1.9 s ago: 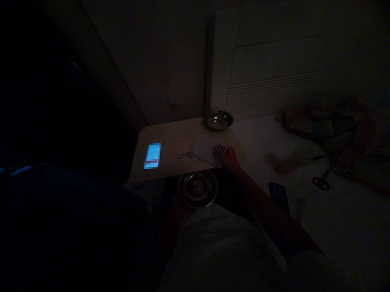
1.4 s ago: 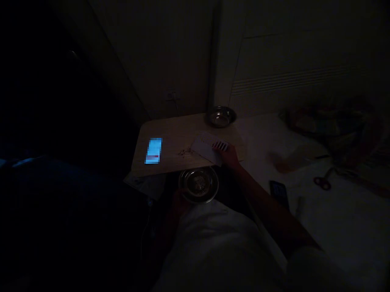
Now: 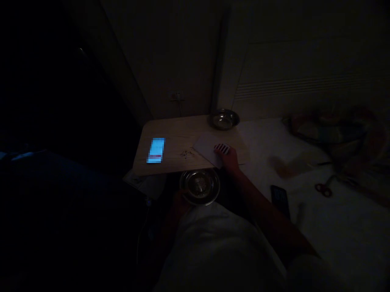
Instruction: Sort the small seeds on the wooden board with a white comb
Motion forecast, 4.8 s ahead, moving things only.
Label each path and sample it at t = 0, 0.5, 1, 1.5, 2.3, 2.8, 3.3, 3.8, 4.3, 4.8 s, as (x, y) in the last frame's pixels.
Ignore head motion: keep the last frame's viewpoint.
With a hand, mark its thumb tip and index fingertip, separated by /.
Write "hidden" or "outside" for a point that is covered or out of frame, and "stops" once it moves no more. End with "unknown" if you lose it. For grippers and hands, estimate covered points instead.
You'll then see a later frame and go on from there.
white comb: (211, 150) (211, 150) (209, 150) (207, 150) (206, 151) (204, 153) (206, 153) (205, 154) stops
left hand: (187, 192)/(187, 184) (187, 191)/(187, 184) (184, 196)/(182, 187) (187, 193)/(186, 186) (177, 185)/(179, 179) (178, 185)/(181, 180) stops
right hand: (215, 150)/(216, 147) (216, 151)/(217, 148) (213, 150)/(213, 148) (213, 152)/(212, 149) (211, 155)/(211, 153) (210, 156)/(211, 155) (211, 156)/(212, 154) (211, 157)/(211, 156) stops

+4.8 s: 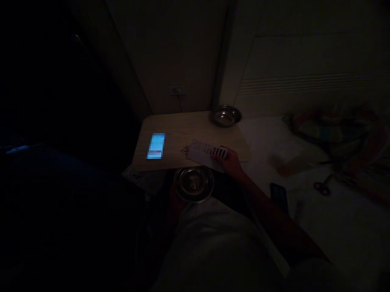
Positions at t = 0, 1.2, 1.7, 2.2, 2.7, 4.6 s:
pile of small seeds: (190, 148) (197, 147) stops

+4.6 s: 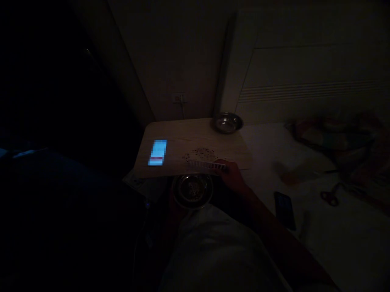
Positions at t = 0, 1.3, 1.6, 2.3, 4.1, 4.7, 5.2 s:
white comb: (207, 167) (202, 155) (202, 157) (203, 162) (204, 163) (203, 165) (202, 167)
pile of small seeds: (200, 154) (192, 155) (195, 153) (199, 152) stops
right hand: (213, 170)/(212, 169) (210, 159)/(207, 152) (211, 161)/(206, 154) (212, 167)/(209, 161) (213, 169)/(211, 163) (213, 171)/(211, 165) (212, 172)/(209, 167)

